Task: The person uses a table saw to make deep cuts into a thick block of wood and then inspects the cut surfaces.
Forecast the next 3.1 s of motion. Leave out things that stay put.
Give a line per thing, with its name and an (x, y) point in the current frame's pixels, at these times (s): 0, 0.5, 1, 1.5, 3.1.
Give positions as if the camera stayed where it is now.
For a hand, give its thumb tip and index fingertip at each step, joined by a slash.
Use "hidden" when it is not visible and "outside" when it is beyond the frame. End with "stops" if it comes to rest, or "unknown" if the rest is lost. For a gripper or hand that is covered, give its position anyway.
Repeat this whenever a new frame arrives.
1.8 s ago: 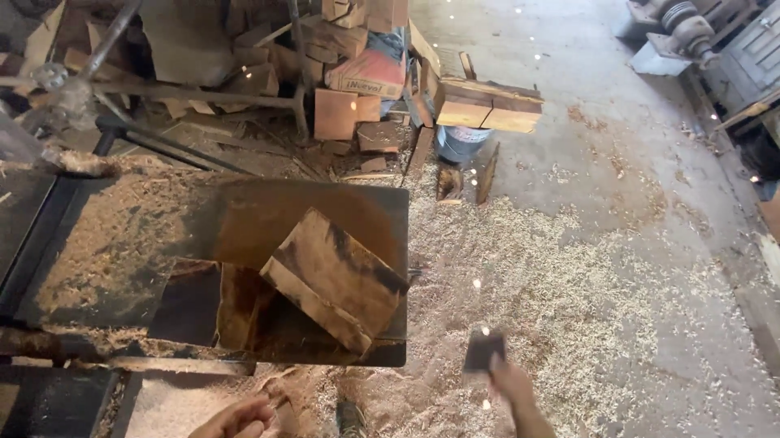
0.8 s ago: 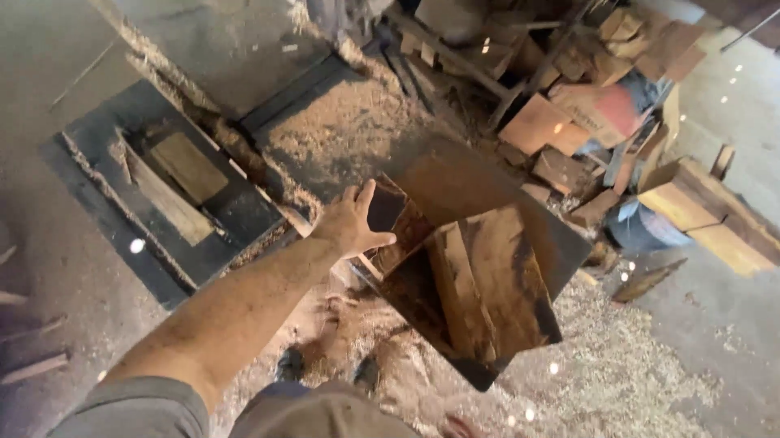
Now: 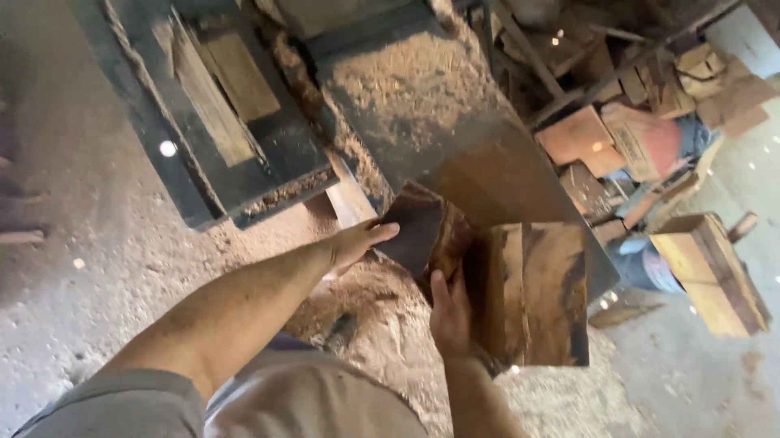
dark-faced wood block: (425, 234) (353, 274) (231, 332) outside hidden
left hand: (399, 226)/(398, 226) (311, 272)/(327, 291) (87, 333)/(189, 304) outside unknown
right hand: (440, 273)/(454, 259) (399, 306)/(414, 273) (263, 401)/(297, 293) outside unknown

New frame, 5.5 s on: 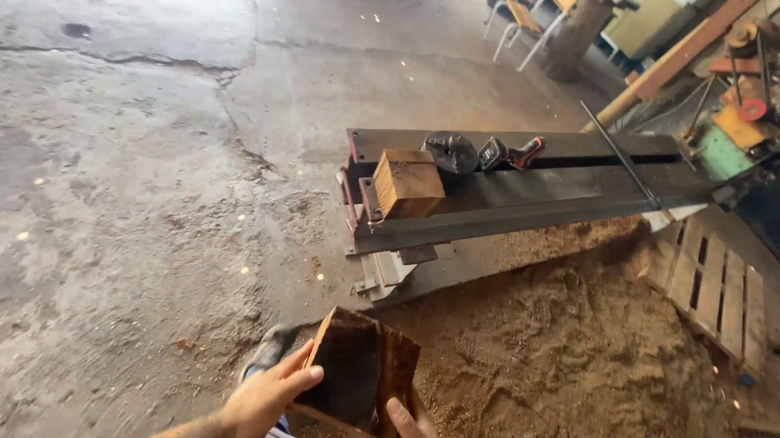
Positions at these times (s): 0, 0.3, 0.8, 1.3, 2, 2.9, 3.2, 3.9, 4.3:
dark-faced wood block: (357, 370) (398, 207) (360, 149) (358, 171) (352, 176) (364, 119) (414, 124) (427, 133) (428, 129)
left hand: (317, 370)/(315, 341) (369, 185)/(369, 182) (335, 127)/(353, 146) (349, 130)/(360, 153) (342, 134)/(356, 157) (346, 92)/(361, 119) (399, 79)/(402, 113) (411, 105)/(421, 112) (411, 103)/(422, 108)
right hand: (392, 394)/(386, 368) (413, 240)/(425, 237) (384, 152)/(395, 175) (363, 195)/(366, 207) (353, 209)/(364, 230) (379, 114)/(377, 139) (426, 144)/(412, 173) (432, 142)/(424, 168) (434, 137)/(430, 164)

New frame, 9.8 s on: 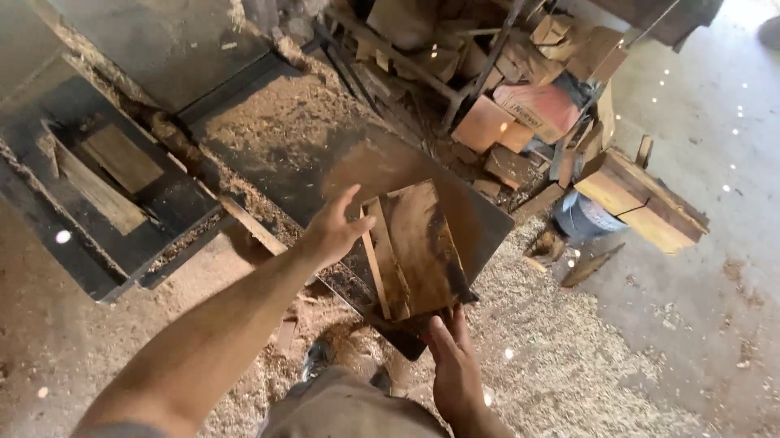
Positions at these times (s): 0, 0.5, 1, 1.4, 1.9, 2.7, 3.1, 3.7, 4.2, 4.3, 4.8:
large thick brown wood block: (413, 252) (416, 259) (430, 264) (417, 256) (404, 267) (400, 268) (391, 268) (387, 242) (410, 235) (410, 234) (344, 263)
left hand: (375, 217)/(358, 184) (310, 276)/(338, 243) (289, 277)/(306, 233) (311, 225)/(322, 195) (375, 239)/(361, 214) (384, 233)/(374, 223) (371, 239)/(365, 240) (349, 199)/(336, 187) (327, 215)/(321, 223) (330, 222)/(320, 222) (218, 265)/(233, 268)
right hand: (437, 321)/(454, 303) (446, 249)/(451, 243) (429, 225)/(442, 219) (437, 225)/(447, 221) (476, 291)/(471, 263) (486, 287)/(478, 254) (491, 274)/(474, 247) (458, 207)/(459, 194) (471, 222)/(456, 228) (467, 214)/(452, 213) (373, 227)/(388, 226)

